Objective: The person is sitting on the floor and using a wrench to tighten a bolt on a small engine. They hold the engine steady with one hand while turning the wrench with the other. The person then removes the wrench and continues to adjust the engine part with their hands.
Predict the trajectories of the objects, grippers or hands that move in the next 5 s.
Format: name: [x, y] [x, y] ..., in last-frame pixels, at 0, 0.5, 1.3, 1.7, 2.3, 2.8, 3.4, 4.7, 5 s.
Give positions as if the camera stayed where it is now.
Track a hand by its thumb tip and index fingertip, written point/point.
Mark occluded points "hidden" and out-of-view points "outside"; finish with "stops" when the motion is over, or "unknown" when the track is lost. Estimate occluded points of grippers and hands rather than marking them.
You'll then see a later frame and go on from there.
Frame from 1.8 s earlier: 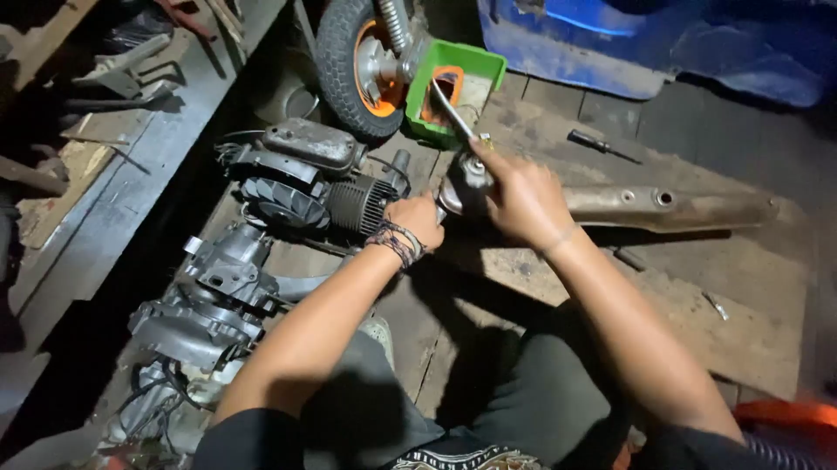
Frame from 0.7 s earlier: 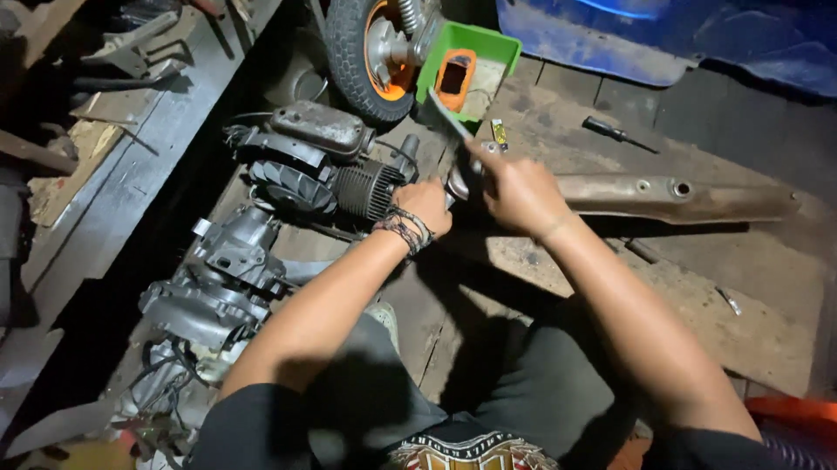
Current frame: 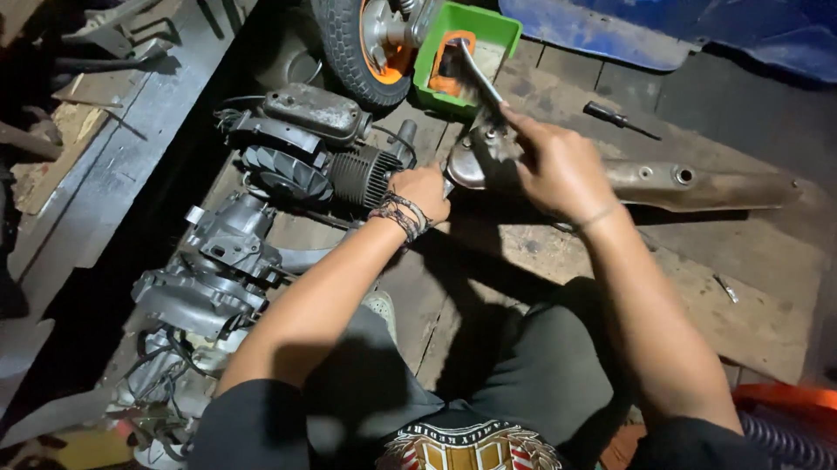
wire brush with red handle: [497, 99] [494, 107] [484, 119] [476, 115] [482, 111] [479, 102] [475, 123] [473, 129] [470, 135]
right hand: [522, 166]/[503, 118] [523, 169]/[505, 124] [509, 169]/[490, 137] [503, 172]/[484, 128] [501, 163]/[486, 123] [504, 164]/[485, 117] [497, 171]/[480, 134] [495, 176]/[474, 142] [496, 179]/[474, 148]

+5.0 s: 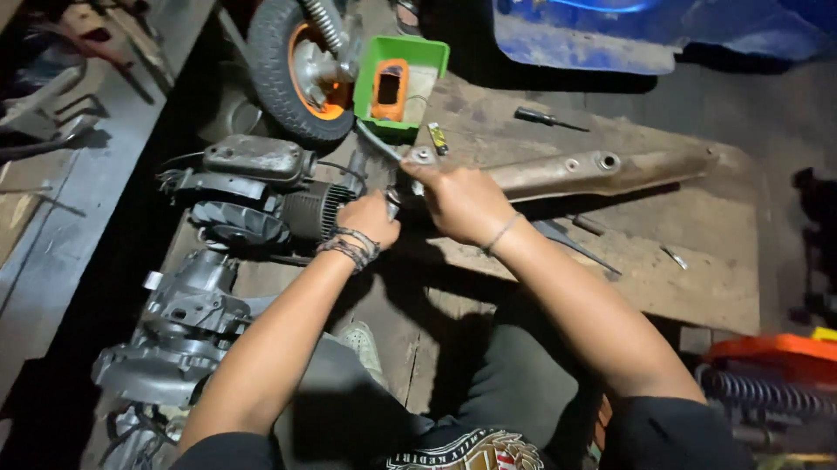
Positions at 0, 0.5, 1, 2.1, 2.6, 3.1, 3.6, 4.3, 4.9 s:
wire brush with red handle: [398, 158] [408, 142] [401, 153] [409, 140] [399, 158] [401, 138] [395, 127] [398, 148] [434, 114]
right hand: [430, 195]/[404, 169] [436, 185]/[411, 150] [425, 190]/[406, 168] [445, 184]/[417, 148] [431, 194]/[404, 169] [438, 189]/[409, 144] [422, 170]/[400, 139] [429, 185]/[405, 159] [458, 169]/[437, 126]

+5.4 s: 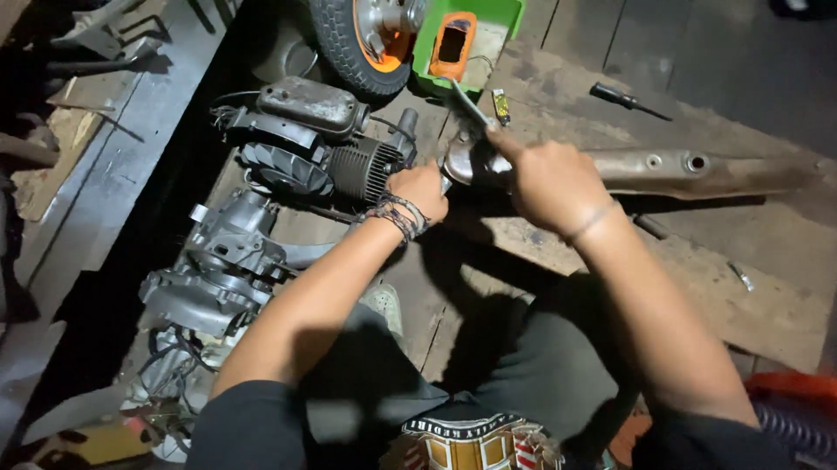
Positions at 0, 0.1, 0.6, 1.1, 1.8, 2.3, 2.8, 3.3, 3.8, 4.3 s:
wire brush with red handle: [488, 125] [483, 116] [467, 113] [487, 127] [483, 123] [476, 110] [475, 115] [476, 115] [480, 98] [475, 116]
right hand: [516, 185]/[493, 151] [508, 167]/[483, 129] [490, 165]/[465, 123] [510, 180]/[491, 140] [511, 176]/[484, 134] [495, 147]/[472, 116] [507, 170]/[478, 127] [501, 170]/[476, 125] [507, 158]/[480, 100] [498, 165]/[475, 125]

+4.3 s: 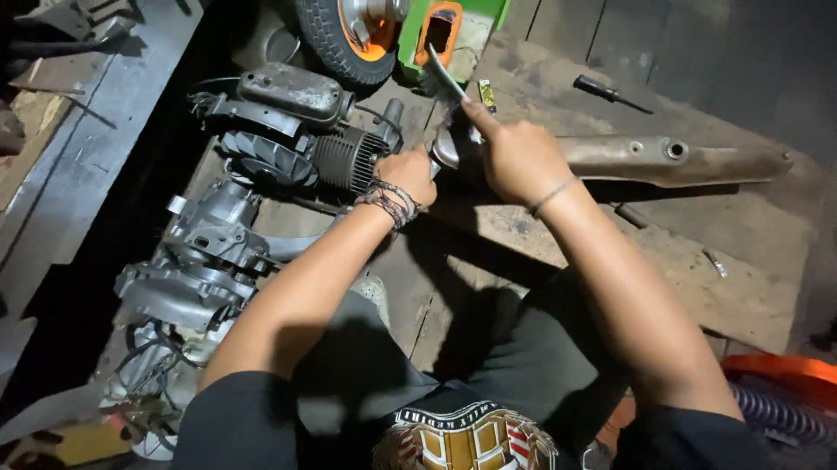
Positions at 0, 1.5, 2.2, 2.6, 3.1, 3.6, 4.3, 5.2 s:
wire brush with red handle: [463, 99] [462, 76] [475, 107] [467, 128] [447, 91] [470, 115] [722, 134] [548, 219]
left hand: [427, 180]/[418, 165] [430, 182]/[421, 158] [433, 182]/[422, 166] [433, 183]/[422, 170] [430, 179]/[421, 164] [428, 183]/[421, 161] [439, 182]/[415, 118] [432, 184]/[462, 103]
right hand: [487, 150]/[464, 109] [485, 132]/[462, 80] [500, 166]/[471, 114] [498, 179]/[470, 137] [476, 150]/[449, 98] [494, 168]/[469, 118] [722, 156]/[757, 115] [583, 252]/[590, 232]

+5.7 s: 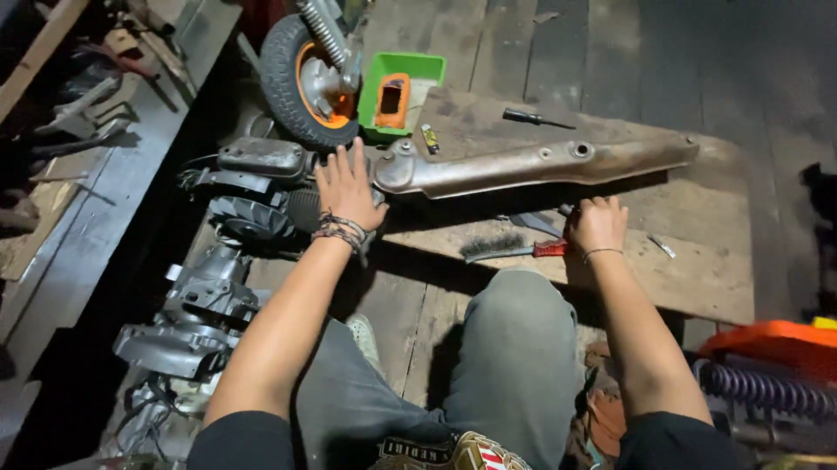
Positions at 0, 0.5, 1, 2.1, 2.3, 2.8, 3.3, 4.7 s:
small dark roll of sandpaper: [570, 211] [570, 212] [542, 194] [403, 157] stops
left hand: [383, 208]/[357, 140] [384, 208]/[362, 142] [386, 204]/[361, 166] [388, 199]/[372, 185] [389, 201]/[372, 185] [387, 199]/[371, 186] stops
right hand: [574, 217]/[582, 212] [581, 219]/[587, 209] [535, 207]/[552, 194] [411, 168]/[406, 149] [408, 166]/[406, 150] [402, 166]/[403, 150] [410, 168]/[402, 148] [412, 168]/[405, 147]

